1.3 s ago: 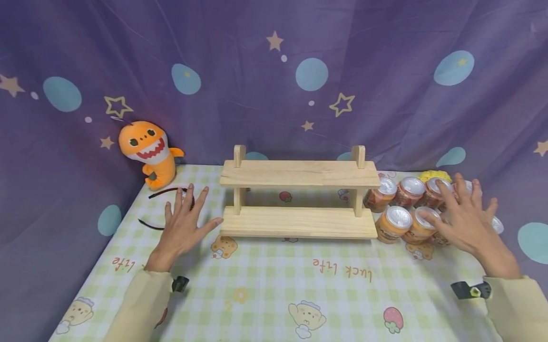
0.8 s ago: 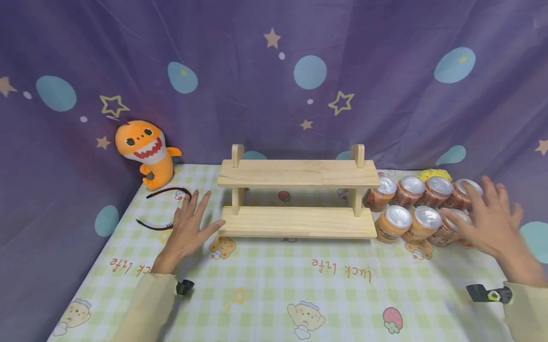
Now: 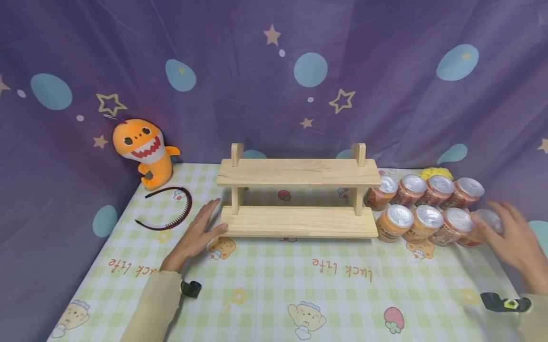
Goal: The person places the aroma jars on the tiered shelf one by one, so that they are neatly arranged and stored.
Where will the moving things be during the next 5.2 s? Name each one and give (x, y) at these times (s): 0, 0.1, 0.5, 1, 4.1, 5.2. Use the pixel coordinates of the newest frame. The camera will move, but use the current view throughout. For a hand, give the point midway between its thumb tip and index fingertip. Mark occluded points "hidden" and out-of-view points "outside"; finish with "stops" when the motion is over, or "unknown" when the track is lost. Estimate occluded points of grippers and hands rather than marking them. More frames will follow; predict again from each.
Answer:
orange aroma jar with silver lid: (479, 228) (479, 228) (479, 228) (477, 225) hidden (338, 145)

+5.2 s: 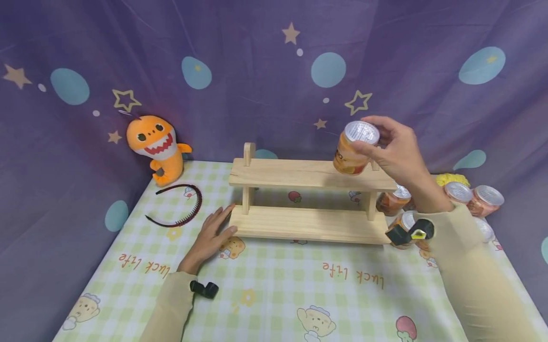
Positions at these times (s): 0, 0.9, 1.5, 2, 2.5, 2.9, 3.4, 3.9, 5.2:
orange aroma jar with silver lid: (355, 147) (294, 152) (268, 156) (263, 158) stops
right hand: (350, 133) (284, 141) (257, 144) (253, 145) (270, 139) (308, 134) (370, 143) (450, 157) (481, 219)

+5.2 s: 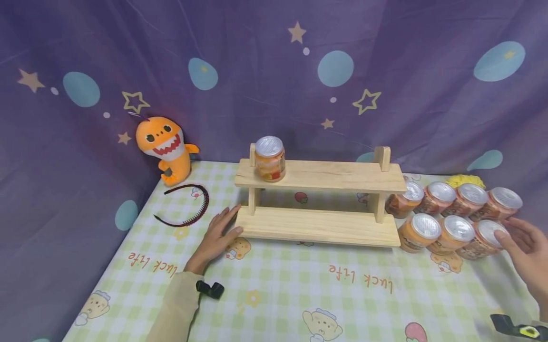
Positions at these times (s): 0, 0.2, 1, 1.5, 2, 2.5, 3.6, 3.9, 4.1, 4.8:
orange-brown aroma jar with silver lid: (482, 239) (482, 239) (484, 240) (491, 240) (510, 229) (511, 209) (439, 162) (409, 156) (391, 152) (341, 154)
right hand: (497, 223) (493, 228) (481, 230) (488, 230) (511, 217) (513, 195) (437, 149) (406, 142) (386, 139) (333, 140)

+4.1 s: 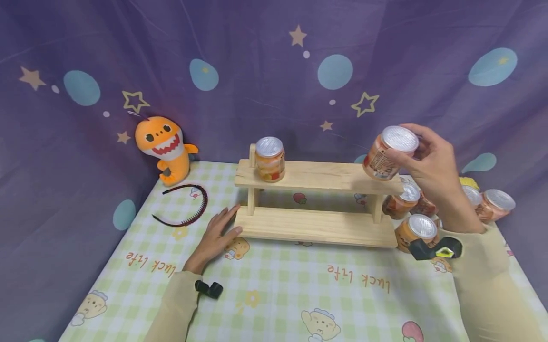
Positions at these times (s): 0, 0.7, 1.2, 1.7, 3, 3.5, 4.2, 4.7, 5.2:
orange-brown aroma jar with silver lid: (390, 153) (341, 154) (317, 159) (308, 161) stops
right hand: (384, 140) (332, 141) (310, 148) (300, 150) (340, 146) (390, 152) (450, 181) (464, 205) (446, 223)

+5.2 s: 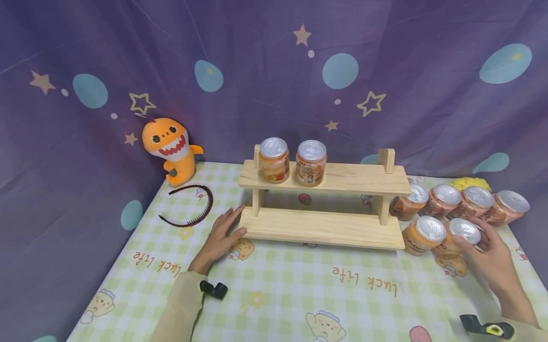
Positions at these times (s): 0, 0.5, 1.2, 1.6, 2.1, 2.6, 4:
orange aroma jar with silver lid: (457, 237) (457, 238) (474, 228) (481, 214) (466, 190) (426, 163) (347, 163)
right hand: (456, 225) (451, 229) (476, 219) (479, 204) (466, 176) (423, 153) (341, 152)

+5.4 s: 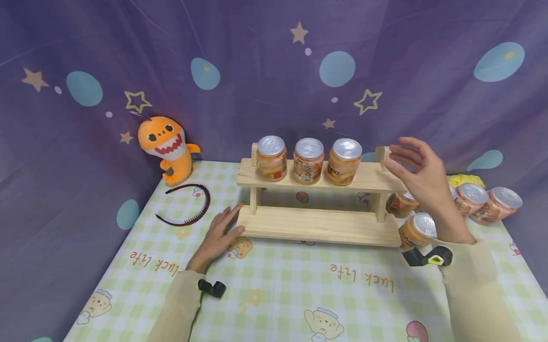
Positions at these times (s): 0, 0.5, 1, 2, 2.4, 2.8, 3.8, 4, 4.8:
orange aroma jar with silver lid: (418, 231) (418, 231) (418, 231) (420, 232) (422, 231) (434, 220) (425, 177) (415, 170) (381, 164)
right hand: (385, 151) (419, 174) (429, 204) (416, 224) (420, 222) (433, 211) (425, 166) (412, 160) (378, 154)

